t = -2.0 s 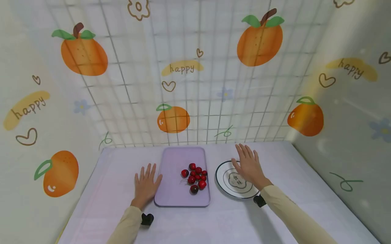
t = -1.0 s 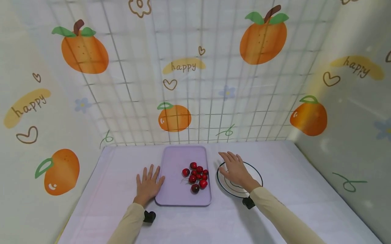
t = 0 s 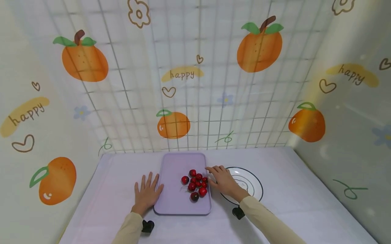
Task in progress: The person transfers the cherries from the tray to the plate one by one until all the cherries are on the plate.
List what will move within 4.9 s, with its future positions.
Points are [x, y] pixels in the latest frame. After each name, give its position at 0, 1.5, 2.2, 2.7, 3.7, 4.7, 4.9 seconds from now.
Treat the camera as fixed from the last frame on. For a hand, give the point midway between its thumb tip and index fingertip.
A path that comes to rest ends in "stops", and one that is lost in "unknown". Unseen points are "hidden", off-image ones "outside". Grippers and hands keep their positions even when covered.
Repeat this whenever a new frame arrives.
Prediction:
small red cherry: [205, 180] [205, 180] [208, 175] [215, 173] [229, 175] stops
right hand: [219, 172] [217, 179] [219, 174] [226, 172] [240, 173] [242, 172] [242, 169]

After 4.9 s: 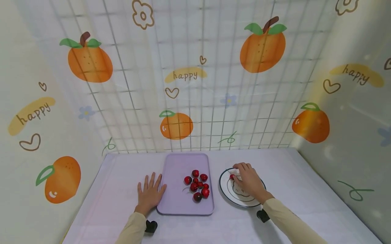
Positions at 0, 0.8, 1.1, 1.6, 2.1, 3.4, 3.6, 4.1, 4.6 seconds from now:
dark red cherry: [203, 178] [203, 178] [203, 178] [203, 178] [204, 177] [208, 174] [211, 172] [219, 171] [223, 173]
right hand: [245, 170] [225, 170] [221, 171] [217, 172] [217, 174] [219, 172] [222, 170] [229, 169] [234, 171]

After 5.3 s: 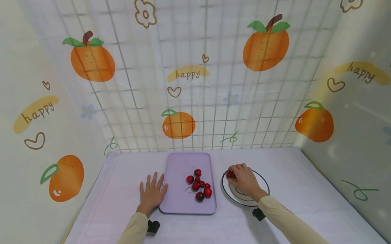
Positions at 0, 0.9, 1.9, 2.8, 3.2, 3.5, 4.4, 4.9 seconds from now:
right hand: [240, 172] [239, 171] [227, 165] [215, 168] [214, 169] [213, 170] [211, 172] [214, 173]

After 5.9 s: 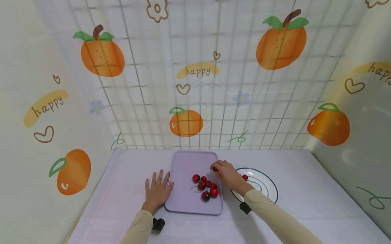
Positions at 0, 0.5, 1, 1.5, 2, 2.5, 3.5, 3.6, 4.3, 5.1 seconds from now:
dark red cherry: [216, 169] [226, 165] [233, 166] [235, 169] [235, 170] [237, 171] hidden hidden hidden [241, 174]
right hand: [225, 170] [235, 164] [242, 165] [243, 167] [244, 168] [245, 171] [245, 168] [243, 167] [231, 174] [225, 181]

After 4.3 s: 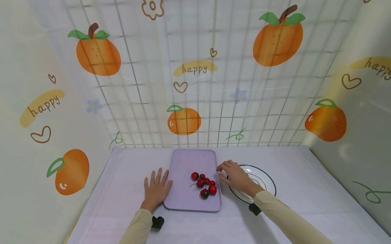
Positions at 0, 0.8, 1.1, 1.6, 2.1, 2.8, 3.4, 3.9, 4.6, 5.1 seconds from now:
large red cherry: [213, 190] [213, 190] [213, 190] [213, 190] [213, 190] [213, 188] [215, 185] [216, 179] [222, 176] [227, 175]
right hand: [230, 171] [223, 178] [223, 180] [222, 182] [222, 183] [222, 184] [222, 182] [224, 178] [230, 173] [235, 172]

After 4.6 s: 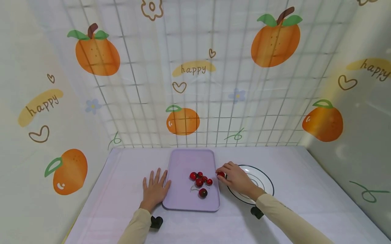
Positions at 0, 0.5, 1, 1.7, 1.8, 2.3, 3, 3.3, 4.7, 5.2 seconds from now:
large red cherry: [221, 176] [226, 174] [229, 175] [231, 175] [233, 176] [233, 176] [233, 176] [233, 176] hidden hidden
small red cherry: [210, 182] [210, 182] [210, 182] [210, 182] [210, 182] [210, 182] [210, 182] [209, 182] [217, 178] [224, 176]
right hand: [228, 173] [234, 172] [237, 171] [238, 172] [237, 172] [228, 173] [221, 179] [221, 180] [228, 176] [233, 174]

